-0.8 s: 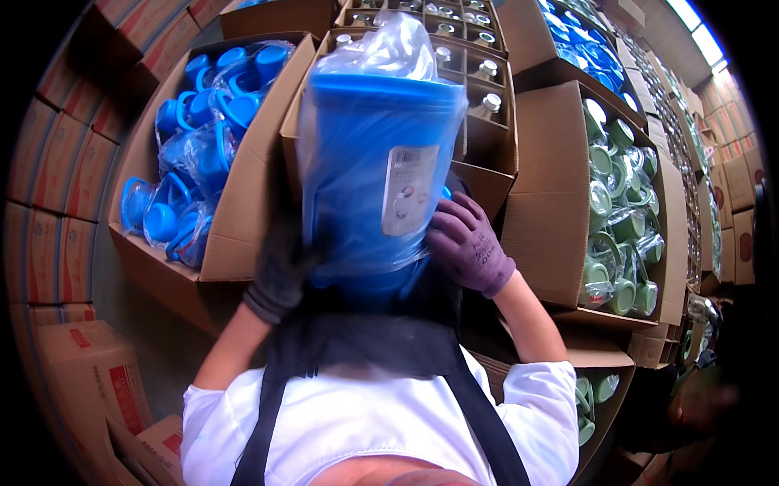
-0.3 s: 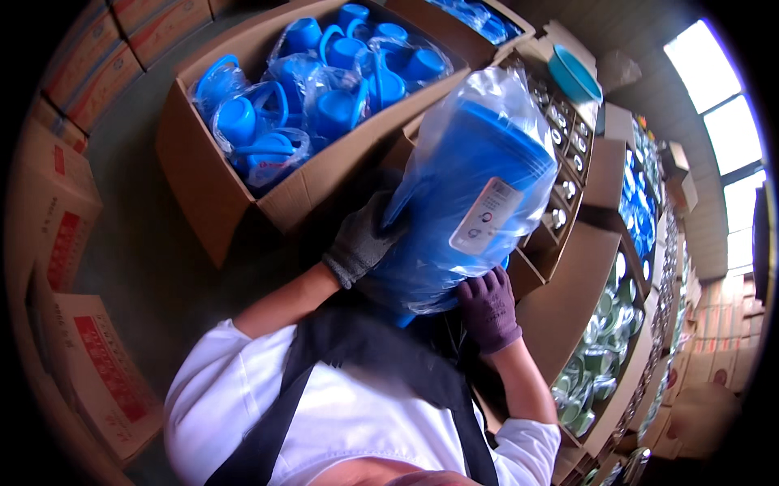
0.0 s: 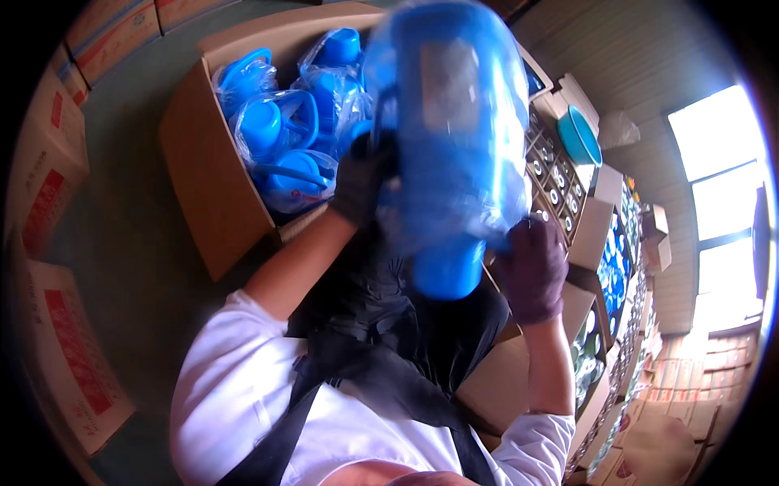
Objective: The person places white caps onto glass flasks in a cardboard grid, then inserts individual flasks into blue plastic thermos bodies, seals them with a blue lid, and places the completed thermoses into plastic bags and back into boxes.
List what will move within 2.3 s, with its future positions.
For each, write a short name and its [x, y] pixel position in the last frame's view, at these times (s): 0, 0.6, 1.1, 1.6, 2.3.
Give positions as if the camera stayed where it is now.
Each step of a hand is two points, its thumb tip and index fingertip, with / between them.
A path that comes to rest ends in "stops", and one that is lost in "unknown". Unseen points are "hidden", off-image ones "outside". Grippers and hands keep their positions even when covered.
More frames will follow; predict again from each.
blue thermos in a clear plastic bag: [448, 146] [427, 44] [480, 65] [365, 51] [297, 58]
left hand: [394, 148]/[393, 138] [316, 72]/[322, 59] [330, 30]/[335, 31] [311, 18]/[318, 27] [273, 40]/[279, 46]
right hand: [495, 249]/[506, 239] [462, 115]/[460, 110] [530, 132]/[513, 110] [438, 90]/[418, 78] [318, 62]/[307, 66]

